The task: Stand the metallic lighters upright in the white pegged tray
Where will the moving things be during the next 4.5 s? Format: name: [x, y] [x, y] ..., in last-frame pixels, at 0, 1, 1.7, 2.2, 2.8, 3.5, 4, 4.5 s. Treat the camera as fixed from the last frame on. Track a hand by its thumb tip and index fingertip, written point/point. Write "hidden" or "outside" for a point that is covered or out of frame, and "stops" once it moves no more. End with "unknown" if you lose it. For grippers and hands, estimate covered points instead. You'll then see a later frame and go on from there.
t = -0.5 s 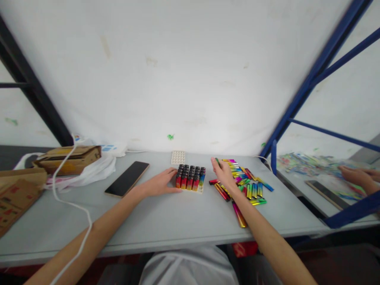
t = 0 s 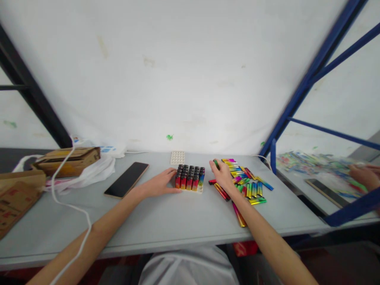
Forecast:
green and gold lighter: [217, 165] [212, 161] [201, 183] stops
red and gold lighter: [213, 181] [213, 181] hidden hidden [213, 181] [217, 160] [222, 164] [210, 166]
right hand: [210, 161]/[214, 170] [210, 162]/[205, 163] [200, 181]/[200, 175] [201, 179]/[201, 177] [213, 183]/[212, 179] [214, 160]/[212, 161] [216, 163]/[220, 171] [207, 166]/[205, 170]

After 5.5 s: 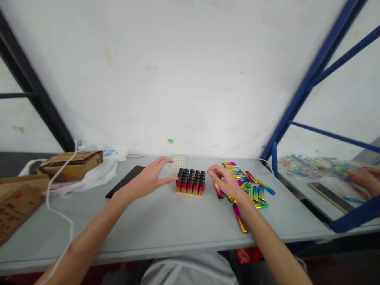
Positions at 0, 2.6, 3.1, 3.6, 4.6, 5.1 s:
white pegged tray filled with lighters: [190, 188] [202, 167] [201, 168] [203, 164] stops
white pegged tray: [178, 161] [178, 161] [178, 161] [178, 161] [182, 161] [186, 175]
right hand: [209, 173]/[208, 175] [202, 171]/[203, 155] [202, 171]/[203, 155] [203, 168]/[206, 151] [226, 165]/[224, 166] [228, 166]/[227, 166]

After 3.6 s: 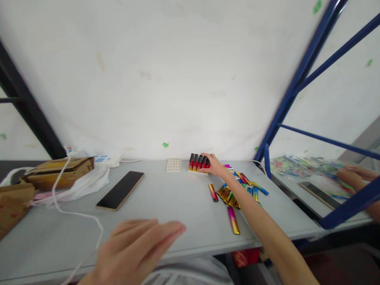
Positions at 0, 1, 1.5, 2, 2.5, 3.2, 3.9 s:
white pegged tray: [173, 165] [177, 165] [182, 179] [188, 188] [188, 189] [188, 190] [191, 189]
magenta and gold lighter: hidden hidden [228, 169] [225, 164] [217, 162] [204, 169] [205, 170]
left hand: [171, 225]/[176, 220] [176, 163]/[178, 162] [177, 186]/[178, 186] [184, 177]/[186, 177] [176, 175]/[173, 175] [179, 199]/[176, 185] [185, 198]/[183, 182]
right hand: [199, 171]/[201, 154] [221, 168]/[220, 169] [223, 169]/[222, 169] [221, 165]/[221, 164] [214, 161]/[214, 159] [203, 164]/[203, 172] [201, 169]/[204, 177]

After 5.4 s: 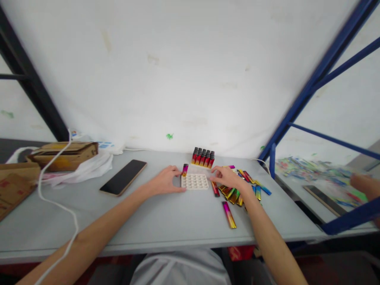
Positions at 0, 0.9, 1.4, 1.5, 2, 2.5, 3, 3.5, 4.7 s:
red and gold lighter: [215, 188] [213, 162] [209, 166] [208, 167] [208, 172] [202, 170] [193, 174] [188, 174] [188, 173]
right hand: [210, 178]/[211, 174] [215, 162]/[219, 164] unknown

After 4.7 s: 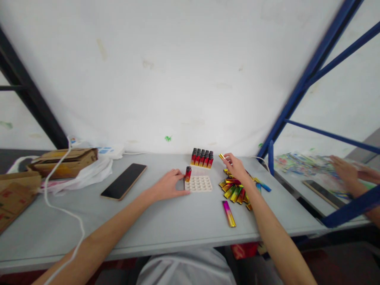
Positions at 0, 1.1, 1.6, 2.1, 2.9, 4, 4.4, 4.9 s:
magenta and gold lighter: [226, 160] [213, 167] [208, 166] [194, 174] [188, 177] stops
silver and gold lighter: hidden hidden hidden hidden hidden [211, 164] [208, 173] [207, 167]
right hand: [223, 160]/[222, 159] [207, 164]/[212, 173] [203, 165]/[205, 171] [195, 173]/[197, 179] [215, 166]/[212, 167] [212, 165]/[208, 162] [204, 167]/[205, 173] [202, 165]/[207, 174]

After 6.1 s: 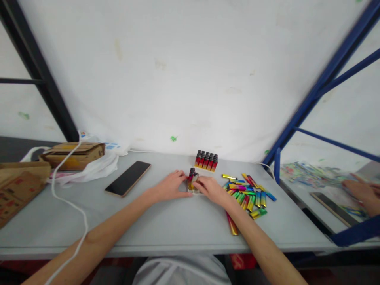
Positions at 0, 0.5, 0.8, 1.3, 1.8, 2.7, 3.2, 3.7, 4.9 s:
silver and gold lighter: [229, 177] [229, 177] [229, 177] [228, 176] [223, 167] [218, 172] [213, 174] [202, 186] [192, 185]
right hand: [193, 183]/[196, 188] [192, 188]/[193, 188] [192, 189]/[195, 188] [231, 176]/[228, 175] [224, 168]/[222, 167] [218, 161]/[217, 176] [212, 164]/[208, 177] [197, 180]/[204, 184] [227, 173]/[227, 174]

